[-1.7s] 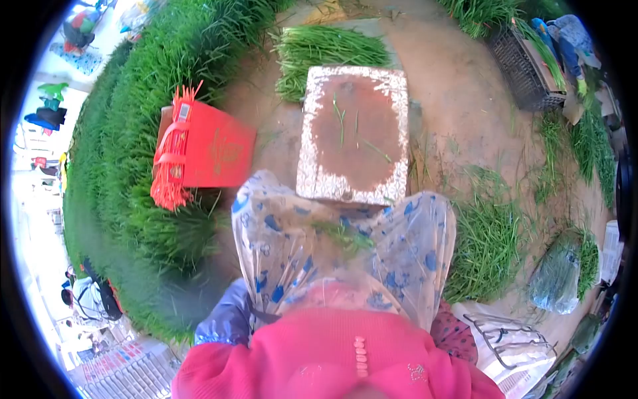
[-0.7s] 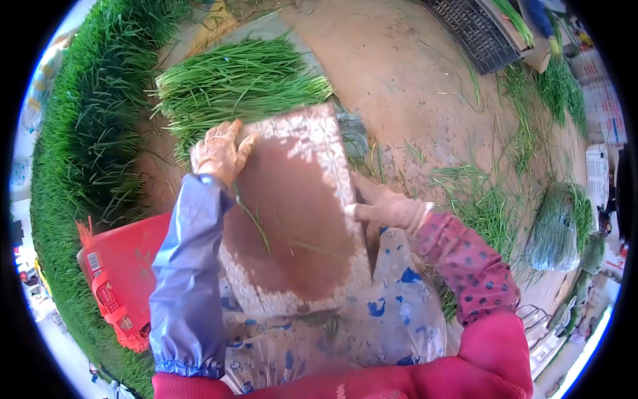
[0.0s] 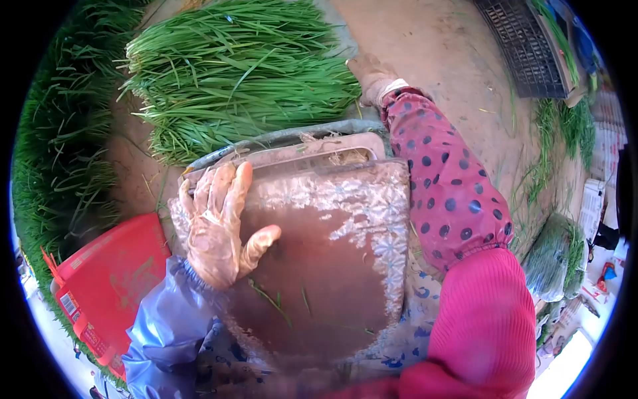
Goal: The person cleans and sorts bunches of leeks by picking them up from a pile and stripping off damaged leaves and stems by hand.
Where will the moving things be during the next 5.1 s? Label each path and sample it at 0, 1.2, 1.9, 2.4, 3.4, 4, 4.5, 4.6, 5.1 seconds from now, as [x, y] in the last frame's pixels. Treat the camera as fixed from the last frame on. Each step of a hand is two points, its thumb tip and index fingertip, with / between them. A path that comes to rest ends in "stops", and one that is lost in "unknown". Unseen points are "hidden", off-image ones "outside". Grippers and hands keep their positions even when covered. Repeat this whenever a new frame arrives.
bunch of green leeks: hidden [287, 110] [304, 119] [469, 117] outside outside hidden hidden hidden
left hand: [276, 231]/[242, 166] [207, 124]/[219, 77] [194, 121]/[220, 73] [179, 137]/[199, 83] outside/[326, 394] outside outside outside outside
right hand: [364, 97]/[351, 61] [357, 104]/[345, 86] [373, 135]/[370, 115] [497, 200]/[494, 188] outside outside unknown

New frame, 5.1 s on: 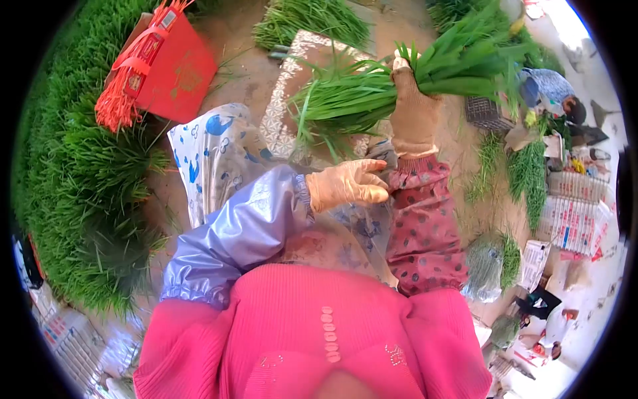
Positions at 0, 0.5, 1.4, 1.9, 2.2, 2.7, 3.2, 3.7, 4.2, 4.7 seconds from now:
bunch of green leeks: [404, 82] [367, 163] [401, 179] [393, 210] [390, 204] [378, 189] [381, 198] [387, 206] [388, 212] [375, 205]
small handful of loose leek leaves: hidden hidden hidden [519, 205] [613, 215] [479, 182] [489, 197] [420, 175] hidden hidden
left hand: [382, 202]/[384, 169] [349, 133]/[383, 145] [370, 207]/[380, 197] [390, 209]/[399, 198] [364, 224]/[373, 214] [333, 235]/[348, 222] [340, 237]/[351, 224] [334, 211]/[360, 193] [345, 200]/[396, 191] [360, 186]/[400, 198]
right hand: [394, 64]/[395, 63] [351, 200]/[358, 187] [456, 189]/[451, 177] [524, 208]/[521, 208] [592, 219]/[595, 223] [466, 196]/[463, 192] [474, 200]/[475, 194] [432, 200]/[435, 190] [471, 240]/[480, 234] [429, 213]/[434, 208]

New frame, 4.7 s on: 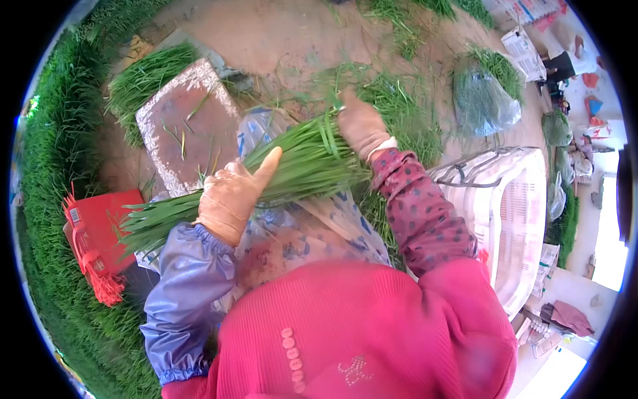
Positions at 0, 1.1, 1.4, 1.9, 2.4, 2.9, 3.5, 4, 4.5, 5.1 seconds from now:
bunch of green leeks: [274, 172] [271, 186] [273, 185] [276, 190] [270, 184] [268, 182] [271, 180] [254, 160] [260, 164] [253, 165]
left hand: [233, 180]/[276, 148] [224, 202]/[261, 171] [220, 204]/[263, 179] [215, 212]/[251, 184] [215, 212]/[244, 179] [216, 214]/[245, 177] [219, 213]/[245, 173] [236, 216]/[237, 190] [236, 232]/[240, 212] [234, 236]/[238, 216]
right hand: [343, 117]/[347, 106] [415, 121]/[408, 116] [362, 109]/[370, 103] [380, 102]/[383, 94] [362, 148]/[350, 124] [339, 160]/[325, 148] [335, 163]/[331, 148] [449, 95]/[436, 89] [365, 91]/[356, 89] [419, 81]/[417, 71]

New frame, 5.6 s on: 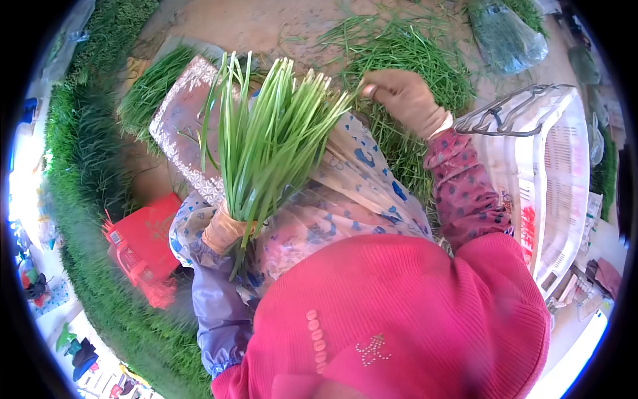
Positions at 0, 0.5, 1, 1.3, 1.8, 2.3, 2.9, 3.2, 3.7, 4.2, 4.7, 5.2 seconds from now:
bunch of green leeks: [267, 152] [265, 150] [260, 152] [263, 149] [268, 155] [265, 152] [279, 156] [282, 160] [290, 161] [286, 166] [271, 163] [279, 160]
left hand: [259, 223]/[265, 206] [260, 232]/[265, 213] [259, 235]/[267, 214] [258, 234]/[267, 207] [261, 241]/[271, 216] [263, 233]/[271, 209] [267, 243]/[277, 213] [268, 245]/[278, 210] [275, 243]/[287, 210] [267, 242]/[279, 214] [267, 238]/[278, 207] [267, 238]/[275, 207]
right hand: [368, 93]/[361, 83] [343, 116]/[341, 91] [409, 46]/[406, 38] [334, 74]/[328, 59] [415, 22]/[415, 13] [362, 80]/[355, 73] [332, 103]/[304, 60] [338, 120]/[311, 74] [303, 55]/[304, 22] outside [278, 144]/[289, 130] [325, 59]/[323, 48]

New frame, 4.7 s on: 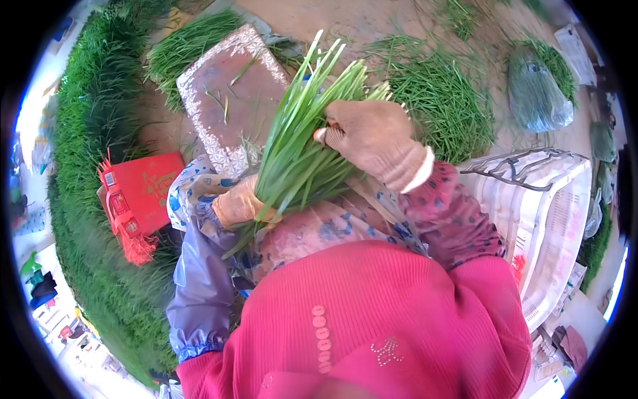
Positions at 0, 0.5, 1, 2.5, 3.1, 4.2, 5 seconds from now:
bunch of green leeks: [304, 148] [312, 147] [313, 148] [322, 153] [301, 147] [179, 125] [188, 139]
left hand: [279, 220]/[296, 193] [278, 220]/[294, 192] [278, 218]/[293, 196] [286, 215]/[300, 200] [272, 228]/[277, 208] [201, 225]/[201, 230] [203, 209]/[210, 220]
right hand: [325, 131]/[338, 121] [397, 68]/[398, 58] [424, 38]/[414, 33] [417, 56]/[427, 32] [455, 38]/[452, 31] [241, 113]/[233, 90] [307, 188]/[305, 189]

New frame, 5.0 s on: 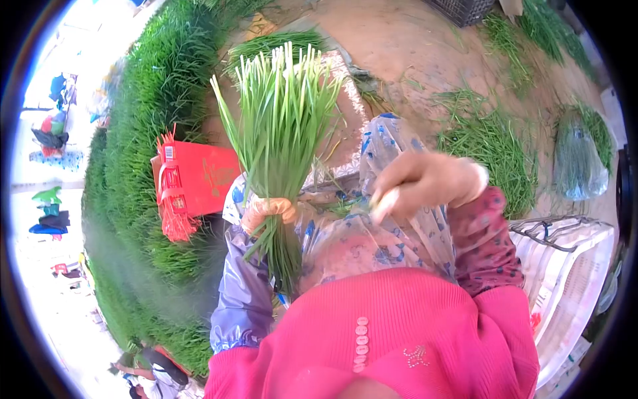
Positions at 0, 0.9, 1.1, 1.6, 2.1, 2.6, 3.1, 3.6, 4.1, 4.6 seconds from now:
bunch of green leeks: [277, 140] [308, 142] [306, 143] [306, 146] [303, 149] [301, 137] [280, 148] [289, 142] [292, 144] [286, 128]
left hand: [276, 206]/[276, 218] [310, 212]/[316, 191] [303, 216]/[307, 199] [302, 221]/[298, 210] [293, 230]/[293, 222] [286, 219]/[288, 218] [269, 209]/[270, 217] [287, 204]/[298, 195] [274, 212]/[281, 207] [269, 211]/[266, 217]
right hand: [390, 208]/[384, 209] [362, 125]/[378, 121] [379, 100]/[390, 97] [387, 99]/[387, 81] [458, 65]/[451, 59] [357, 151]/[359, 149] [485, 142]/[473, 134] [361, 184]/[347, 188] [511, 99]/[508, 101] [350, 148]/[347, 139]

